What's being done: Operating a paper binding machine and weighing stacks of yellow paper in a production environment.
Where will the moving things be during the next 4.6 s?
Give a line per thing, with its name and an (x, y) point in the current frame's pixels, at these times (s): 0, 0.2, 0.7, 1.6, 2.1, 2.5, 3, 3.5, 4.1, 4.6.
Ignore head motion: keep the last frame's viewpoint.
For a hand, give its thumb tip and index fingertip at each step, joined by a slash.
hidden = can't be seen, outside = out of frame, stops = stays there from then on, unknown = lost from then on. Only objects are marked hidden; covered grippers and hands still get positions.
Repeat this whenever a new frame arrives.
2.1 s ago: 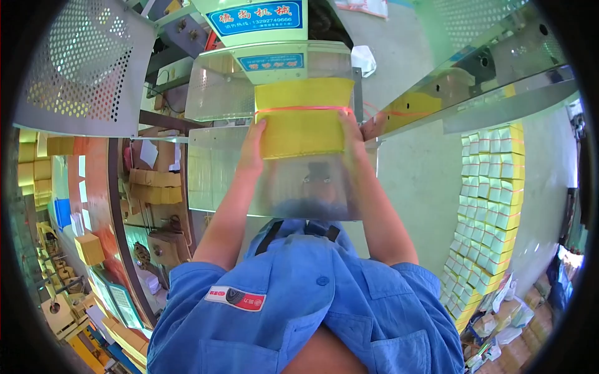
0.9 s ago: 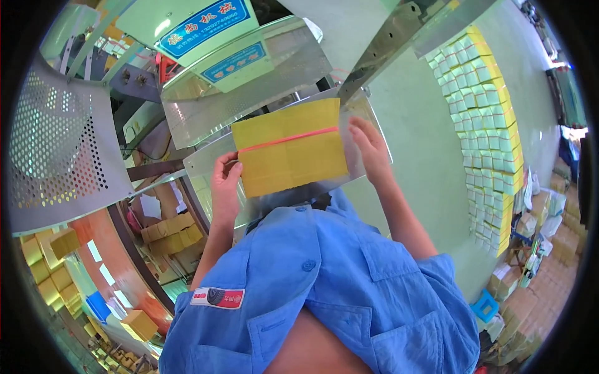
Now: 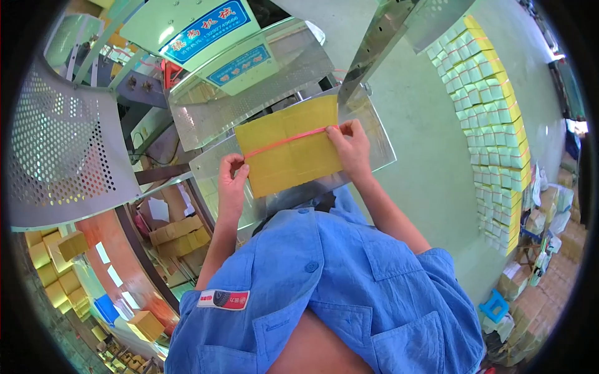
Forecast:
yellow paper bundle tied with red strap: (291, 147) (294, 146) (286, 143) (283, 160) (272, 157) (398, 198) (479, 222) (503, 217) (501, 217) (499, 201)
left hand: (246, 166)/(243, 159) (233, 158)/(239, 153) (224, 172)/(229, 152) (228, 172)/(233, 159) (331, 154)/(332, 141) (444, 175)/(444, 170) (499, 214)/(494, 215) (527, 199)/(524, 203) (513, 209)/(512, 213) (507, 200)/(507, 200)
right hand: (331, 129)/(341, 130) (346, 115)/(344, 110) (349, 133)/(338, 105) (281, 161)/(280, 120) (326, 126)/(313, 116) (455, 218)/(449, 199) (506, 251)/(500, 241) (522, 241)/(517, 234) (525, 215)/(518, 214) (522, 187)/(516, 189)

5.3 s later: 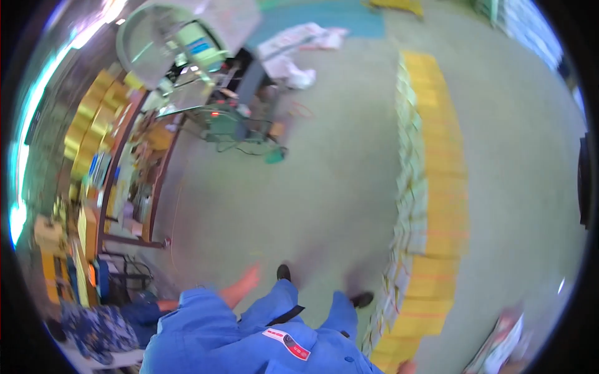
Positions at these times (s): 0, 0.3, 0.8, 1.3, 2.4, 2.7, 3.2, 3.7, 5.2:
stack of yellow paper: hidden (137, 68) (137, 68) (137, 68) (137, 68) (137, 68) (137, 68) (137, 68) (124, 95)
white paper sheet: hidden hidden hidden hidden (97, 192) (94, 196) (97, 149) (142, 81) (136, 103)
white paper sheet: hidden hidden hidden hidden hidden hidden (100, 149) (139, 84) (136, 93)
left hand: (265, 267)/(260, 263) (212, 267)/(212, 263) (160, 249)/(164, 250) (114, 215)/(116, 217) (99, 195)/(99, 197) (94, 198)/(95, 200) (99, 154)/(98, 152) (113, 92)/(114, 91) (119, 91)/(122, 89)
right hand: (403, 363)/(408, 361) (363, 291)/(368, 285) (268, 199)/(270, 196) (182, 146)/(184, 148) (109, 172)/(110, 176) (99, 181)/(100, 185) (97, 148)/(97, 152) (144, 80)/(143, 81) (138, 97)/(138, 98)

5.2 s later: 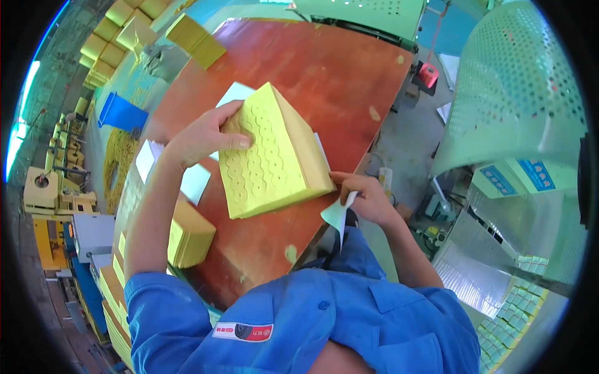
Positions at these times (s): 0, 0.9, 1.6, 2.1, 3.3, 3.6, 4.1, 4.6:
stack of yellow paper: (271, 154) (265, 241) (268, 222) (266, 218) (410, 287) (482, 299) (499, 279) (497, 280)
white paper sheet: (337, 214) (221, 201) (239, 189) (241, 192) (376, 237) hidden hidden hidden
white paper sheet: (321, 151) (321, 151) (321, 151) (321, 151) (445, 267) (502, 289) hidden hidden
left hand: (252, 139)/(256, 107) (185, 200)/(170, 149) (219, 172)/(185, 127) (202, 167)/(185, 133) (383, 258)/(389, 231) (467, 264)/(473, 252) (476, 263)/(478, 245) (471, 263)/(471, 252)
right hand: (348, 196)/(348, 198) (258, 212)/(259, 132) (283, 201)/(271, 159) (329, 162)/(324, 156) (426, 286)/(425, 280) (489, 305)/(488, 300) (510, 283)/(507, 276) (511, 279)/(508, 272)

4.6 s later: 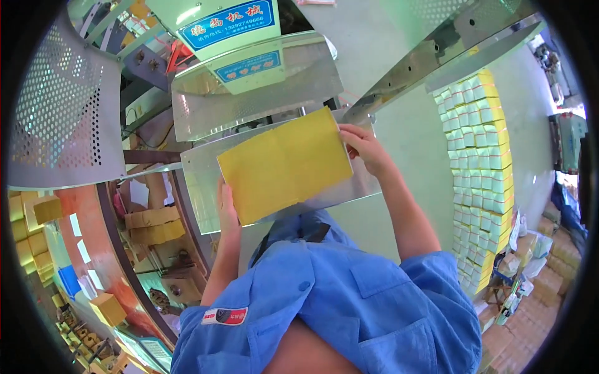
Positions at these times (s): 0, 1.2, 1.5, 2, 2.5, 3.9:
stack of yellow paper: (285, 165) (303, 136) (312, 129) (282, 135) (308, 127) (293, 154)
left hand: (225, 183)/(231, 168) (260, 176)/(256, 165) (261, 158)/(264, 146) (262, 159)/(258, 138) (257, 157)/(257, 140) (227, 160)/(245, 157)
right hand: (342, 133)/(334, 128) (357, 133)/(356, 124) (394, 135)/(390, 124) (307, 123)/(302, 81) (301, 141)/(289, 106) (351, 131)/(341, 130)

